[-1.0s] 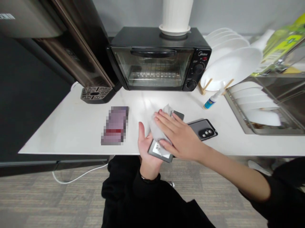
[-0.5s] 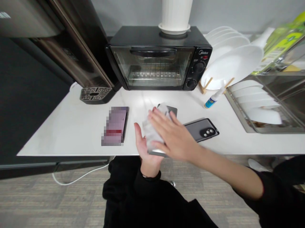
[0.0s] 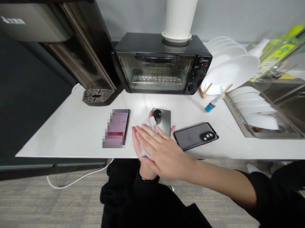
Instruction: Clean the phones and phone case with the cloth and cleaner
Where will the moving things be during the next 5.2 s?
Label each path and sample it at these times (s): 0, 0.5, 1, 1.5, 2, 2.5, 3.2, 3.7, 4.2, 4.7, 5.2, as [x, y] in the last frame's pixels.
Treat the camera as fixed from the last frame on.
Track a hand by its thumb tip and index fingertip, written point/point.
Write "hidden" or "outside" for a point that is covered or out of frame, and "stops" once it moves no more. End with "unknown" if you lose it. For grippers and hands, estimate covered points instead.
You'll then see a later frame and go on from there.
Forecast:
light gray cleaning cloth: [147, 134] [148, 101] [155, 106] [155, 106] [155, 106] [155, 106] [155, 106] [155, 106] [162, 114] [170, 127] [170, 127]
gray smartphone with black screen: [160, 130] [154, 133] [166, 138] [180, 134] [178, 137] [181, 134] [185, 134] [177, 131] [167, 133] [174, 131] [176, 129]
black-edged phone case: [196, 136] [196, 136] [200, 136] [197, 130] [200, 127] [204, 125] [202, 129] hidden hidden hidden hidden
left hand: [145, 129]/[146, 115] [136, 126]/[148, 114] [163, 132]/[168, 115] [181, 142]/[191, 128] [177, 148]/[195, 135] [186, 144]/[194, 132] [188, 148]/[195, 130] [170, 145]/[167, 125] [167, 147]/[156, 120] stops
right hand: [145, 150]/[139, 126] [152, 89]/[152, 84] [202, 148]/[197, 124] [189, 141]/[182, 108] [186, 147]/[176, 116] [195, 139]/[181, 114] [193, 143]/[180, 125] [189, 123]/[180, 116] [165, 127]/[157, 119] [168, 150]/[164, 131] [169, 154]/[164, 129]

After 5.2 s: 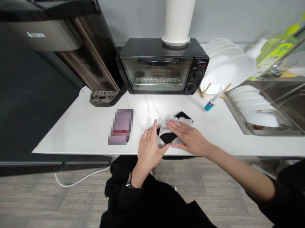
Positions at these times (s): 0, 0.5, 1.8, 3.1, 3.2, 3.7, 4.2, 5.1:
light gray cleaning cloth: [171, 126] [168, 130] [168, 127] [167, 134] [168, 128] [167, 133] [171, 119] [166, 126]
right hand: [169, 151]/[164, 127] [165, 155]/[165, 125] [162, 147]/[163, 124] [166, 161]/[162, 128] [167, 150]/[164, 125] [166, 158]/[162, 127] [168, 141]/[164, 122] [167, 131]/[160, 120]

